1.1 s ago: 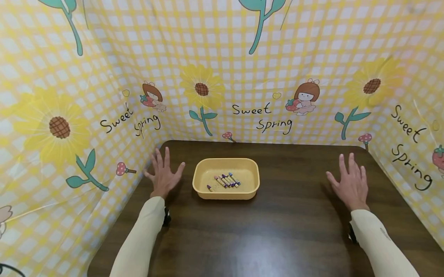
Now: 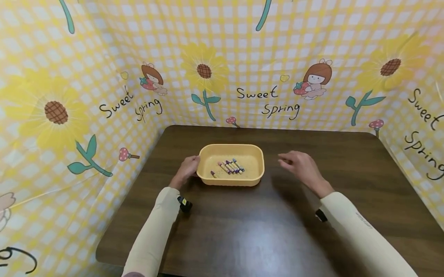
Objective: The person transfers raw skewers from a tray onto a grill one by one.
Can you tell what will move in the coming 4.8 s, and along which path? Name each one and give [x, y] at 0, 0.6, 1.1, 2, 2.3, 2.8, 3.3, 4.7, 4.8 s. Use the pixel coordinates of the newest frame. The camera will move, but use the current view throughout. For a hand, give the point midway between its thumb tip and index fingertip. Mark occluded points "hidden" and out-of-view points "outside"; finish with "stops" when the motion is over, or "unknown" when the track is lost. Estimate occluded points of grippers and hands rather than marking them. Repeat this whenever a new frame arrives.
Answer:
blue crayon: [238, 165] [238, 165] [238, 165] hidden hidden [240, 167] [260, 153] [312, 175] [312, 175]
right hand: [270, 159] [234, 160] [234, 164] [230, 164] [229, 164] [235, 164] [252, 152] [291, 153] [280, 146]

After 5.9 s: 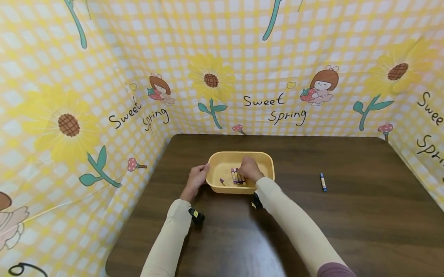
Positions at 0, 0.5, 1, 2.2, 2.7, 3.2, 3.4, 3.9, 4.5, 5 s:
yellow crayon: [242, 178] [242, 178] hidden [268, 157] [319, 169] [334, 182] [331, 182] stops
right hand: [236, 170] [237, 170] [234, 172] [256, 155] [312, 159] [324, 171] [322, 173] [320, 172] [286, 152] [236, 160]

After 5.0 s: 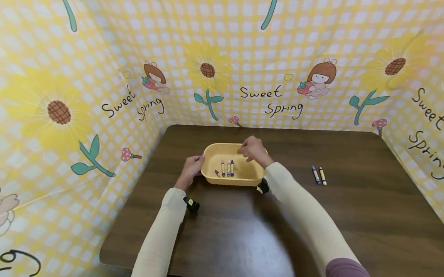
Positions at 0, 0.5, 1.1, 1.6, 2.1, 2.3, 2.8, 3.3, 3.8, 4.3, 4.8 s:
purple crayon: [232, 168] [232, 168] hidden hidden [241, 157] [249, 152] [286, 148] [322, 166] [328, 174] stops
right hand: [232, 152] [226, 163] [225, 164] [225, 165] [235, 157] [240, 152] [277, 148] [313, 162] [321, 168] [318, 163] [278, 143]

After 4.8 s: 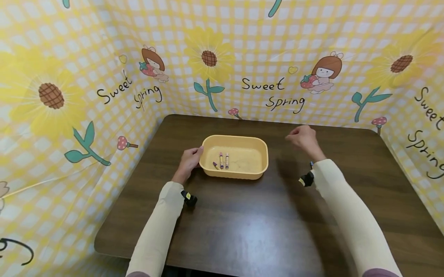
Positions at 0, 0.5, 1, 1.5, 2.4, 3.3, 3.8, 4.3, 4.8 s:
peach crayon: [227, 161] [227, 161] [227, 161] [234, 156] [249, 145] [323, 158] [333, 171] stops
right hand: [279, 138] [229, 142] [222, 156] [222, 156] [239, 143] [312, 156] [322, 169] [323, 166] [301, 139]

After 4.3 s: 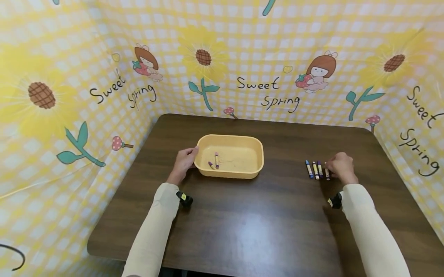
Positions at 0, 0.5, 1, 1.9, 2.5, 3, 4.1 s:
pink crayon: [217, 160] [217, 160] [217, 160] [217, 160] [221, 158] [225, 157] [297, 140]
right hand: [318, 165] [296, 138] [235, 135] [209, 157] [209, 158] [218, 154] [287, 136]

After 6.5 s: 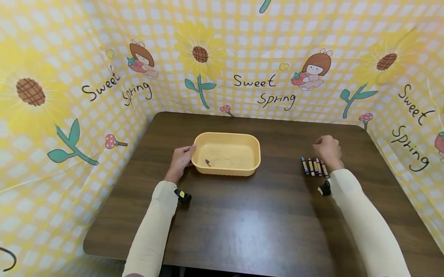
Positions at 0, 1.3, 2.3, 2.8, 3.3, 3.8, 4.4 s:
reddish-brown crayon: [208, 163] [208, 163] [205, 165] [215, 162] [225, 159] [242, 146] [296, 144]
right hand: [304, 145] [209, 158] [199, 163] [201, 163] [214, 154] [230, 140] [285, 138]

